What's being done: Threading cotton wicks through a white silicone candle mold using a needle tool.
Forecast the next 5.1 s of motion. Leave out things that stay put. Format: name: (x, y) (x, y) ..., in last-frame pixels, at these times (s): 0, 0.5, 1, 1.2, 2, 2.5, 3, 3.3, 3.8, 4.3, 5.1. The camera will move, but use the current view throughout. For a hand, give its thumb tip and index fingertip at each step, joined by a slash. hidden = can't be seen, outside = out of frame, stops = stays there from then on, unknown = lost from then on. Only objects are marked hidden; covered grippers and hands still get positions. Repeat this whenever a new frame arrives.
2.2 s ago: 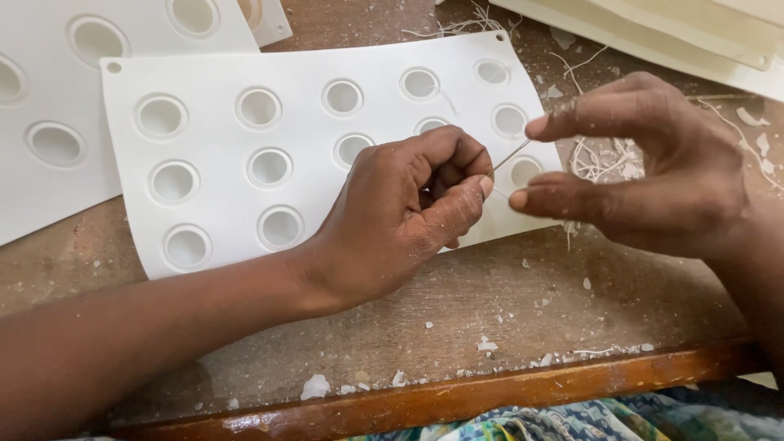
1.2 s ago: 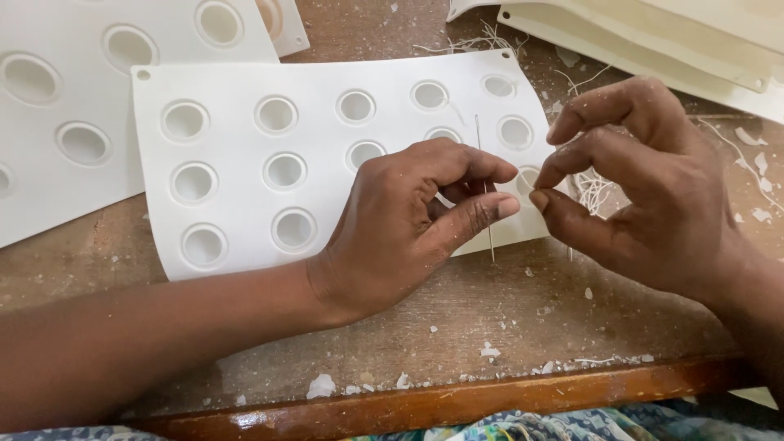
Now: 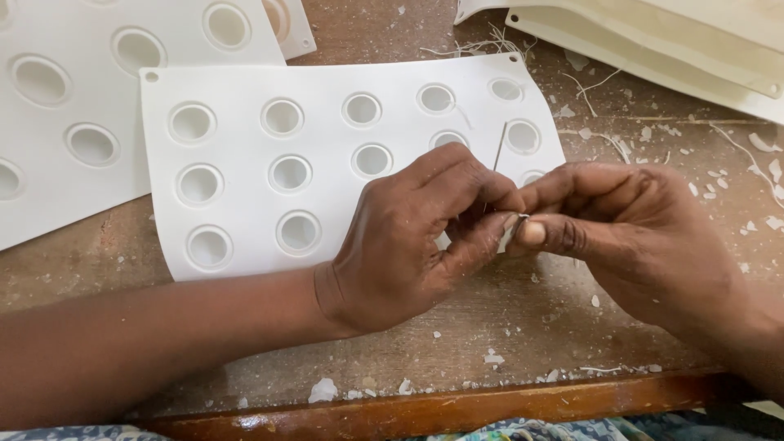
long metal needle: (491, 187) (504, 213) (507, 212) (505, 212) (501, 218) (501, 217) (502, 231) (496, 241) (501, 227) (503, 238) (478, 218)
short white cotton wick: (519, 220) (564, 200) (552, 203) (551, 203) (547, 207) (538, 208) (529, 202) (516, 204) (516, 196) (529, 189) (529, 216)
left hand: (512, 223)/(510, 206) (516, 231)/(494, 180) (516, 239)/(503, 182) (518, 242)/(502, 180) (517, 245)/(503, 184) (513, 243)/(502, 184) (514, 195)/(504, 173) (514, 210)/(498, 191) (504, 191)/(483, 186) (498, 185)/(483, 186) (432, 284)/(448, 235)
right hand: (541, 231)/(518, 216) (577, 166)/(565, 165) (562, 171)/(548, 171) (558, 171)/(546, 171) (554, 176)/(540, 177) (552, 182)/(533, 177) (547, 201)/(523, 197) (535, 209)/(510, 206) (535, 215)/(514, 207) (529, 219)/(512, 217) (509, 224)/(527, 196)

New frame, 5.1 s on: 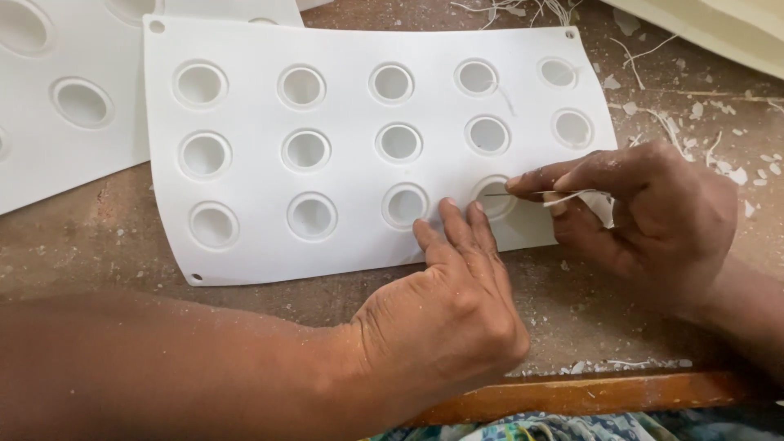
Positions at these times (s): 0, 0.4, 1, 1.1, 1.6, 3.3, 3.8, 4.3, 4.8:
white silicone candle mold: (398, 142) (398, 142) (402, 114) (405, 109) (395, 95) (410, 134) (412, 66) (397, 64) (397, 64)
long metal needle: (517, 194) (513, 190) (542, 133) (546, 128) (550, 126) hidden (755, 97) (570, 153) (539, 131)
short white cotton wick: (578, 194) (556, 191) (595, 105) (600, 97) (597, 101) hidden hidden hidden hidden
left hand: (460, 264)/(482, 211) (461, 255)/(480, 212) (498, 170)/(484, 147) (509, 165)/(483, 147) (535, 144)/(526, 126) (547, 226)/(516, 147) (500, 173)/(534, 150) (572, 158)/(578, 171) (543, 153)/(552, 165)
right hand: (552, 202)/(579, 171) (534, 196)/(557, 173) (562, 133)/(577, 113) (568, 123)/(577, 108) (567, 137)/(563, 132) unknown

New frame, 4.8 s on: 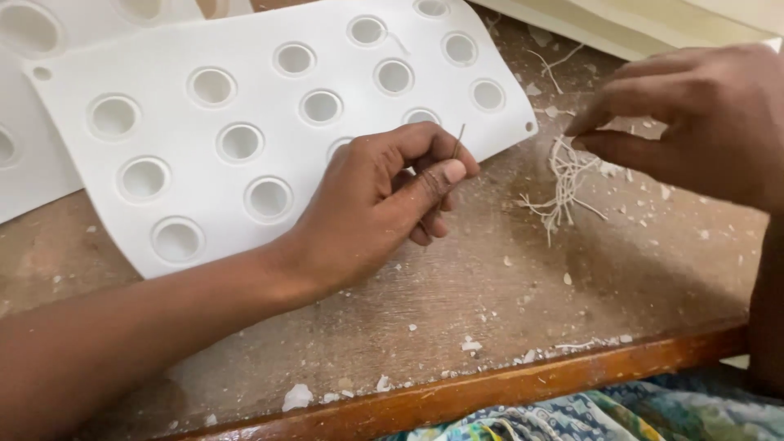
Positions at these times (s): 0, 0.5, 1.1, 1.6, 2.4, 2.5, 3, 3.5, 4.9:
long metal needle: (454, 149) (474, 174) hidden hidden hidden hidden hidden (456, 224) (457, 186)
short white cotton wick: hidden hidden hidden hidden (632, 150) (635, 149) (545, 252) (508, 249) (486, 196)
left hand: (460, 169)/(472, 178) (476, 189)/(474, 198) (485, 197)/(478, 202) (471, 212)/(471, 212) (458, 216)/(456, 208) (462, 212)/(460, 207) (470, 181)/(479, 174) (480, 224)/(491, 200) (462, 207)/(455, 200)
right hand: (577, 152)/(580, 139) (579, 198)/(561, 186) (642, 148)/(617, 124) (636, 111)/(611, 85) (663, 119)/(648, 111) (654, 122)/(643, 112) (546, 213)/(546, 209) (502, 228)/(512, 237) (508, 174)/(492, 168)

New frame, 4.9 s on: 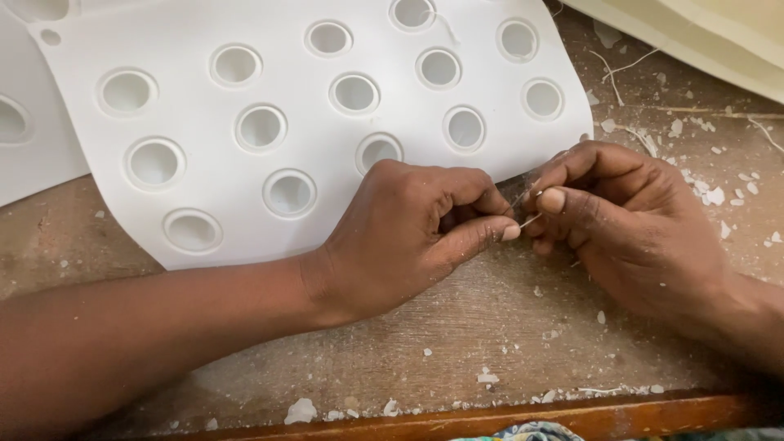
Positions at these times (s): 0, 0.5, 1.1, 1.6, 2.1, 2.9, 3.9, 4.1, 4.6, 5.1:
long metal needle: (508, 208) (523, 212) (524, 213) (525, 212) (525, 211) (505, 248) (526, 223) (530, 219) (521, 165) (521, 161)
short white cotton wick: (532, 219) (535, 217) (537, 219) (536, 219) (538, 220) (533, 240) (549, 206) (547, 196) (524, 249) (523, 240)
left hand: (512, 232)/(503, 222) (520, 240)/(507, 231) (524, 241)/(507, 233) (521, 241)/(506, 232) (523, 240)/(508, 231) (558, 213)/(543, 187) (549, 211)/(535, 193) (532, 233)/(537, 181) (513, 206)/(547, 187) (533, 226)/(522, 201)
right hand: (561, 201)/(544, 192) (561, 195)/(547, 190) (563, 199)/(552, 189) (563, 202)/(552, 192) (567, 201)/(550, 188) (559, 211)/(538, 202) (548, 225)/(532, 212) (555, 214)/(535, 202) (548, 227)/(530, 218) (548, 230)/(527, 221)

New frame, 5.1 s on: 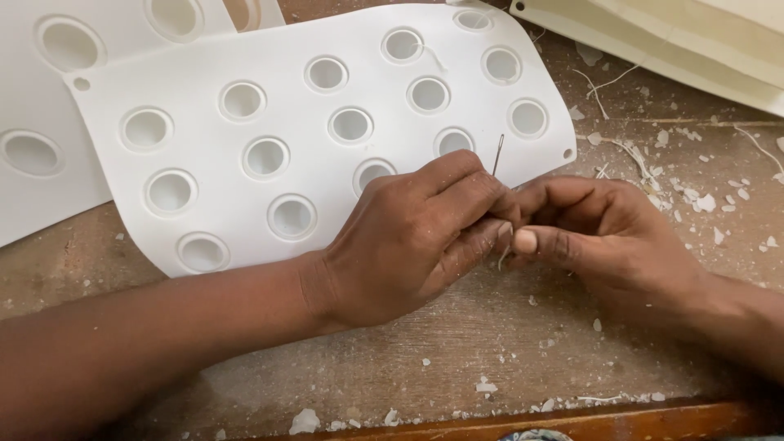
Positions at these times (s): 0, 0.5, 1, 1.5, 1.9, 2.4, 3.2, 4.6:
long metal needle: (494, 178) (485, 184) (483, 187) (502, 197) (510, 212) stops
short white cotton wick: (505, 251) (540, 261) (510, 239) (527, 195) (526, 199) (525, 197) (525, 196) (517, 197)
left hand: (510, 238)/(498, 215) (512, 237)/(498, 218) (513, 238)/(489, 223) (514, 257)/(503, 227) (514, 270)/(491, 220) (514, 270)/(491, 221) (515, 271)/(495, 218) (520, 253)/(499, 197)
right hand: (530, 240)/(510, 232) (530, 237)/(511, 236) (532, 237)/(513, 226) (547, 207)/(529, 208) (549, 203)/(532, 202) (546, 199)/(529, 203) (548, 199)/(527, 203) (539, 207)/(517, 208)

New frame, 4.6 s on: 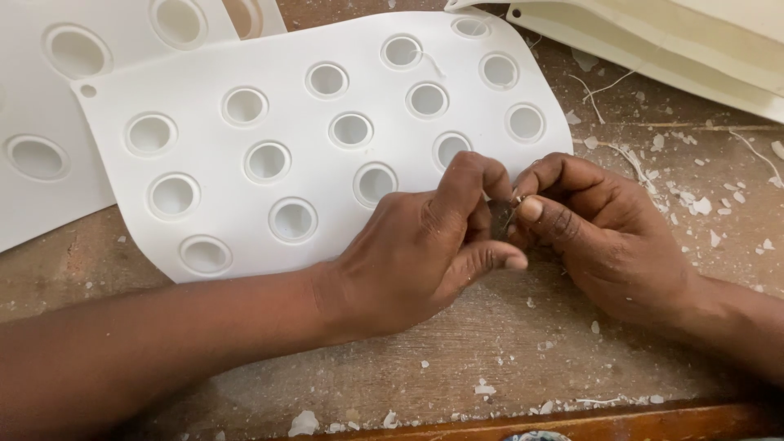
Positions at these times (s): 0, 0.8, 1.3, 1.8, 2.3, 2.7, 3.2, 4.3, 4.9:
white silicone candle mold: (352, 130) (358, 156) (386, 146) (388, 143) (387, 143) (381, 143) (386, 199) (391, 194) (411, 204)
long metal needle: (510, 218) (540, 204) (434, 191) (431, 190) (423, 192) (417, 190) (420, 186) (442, 332) (567, 223)
short white cotton wick: (518, 200) (591, 170) (469, 189) (466, 189) (459, 190) (449, 182) (424, 186) (413, 274) hidden
left hand: (521, 255)/(500, 199) (388, 198)/(360, 170) (391, 258)/(382, 236) (390, 255)/(385, 233) (391, 250)/(389, 229) (392, 245)/(389, 226) (395, 210)/(383, 197) (385, 191)/(365, 177) (434, 343)/(437, 264)
right hand: (540, 209)/(518, 211) (603, 171)/(601, 154) (486, 182)/(497, 175) (480, 185)/(492, 169) (465, 185)/(481, 175) (456, 166)/(470, 165) (438, 179)/(434, 178) (480, 385)/(472, 377) unknown

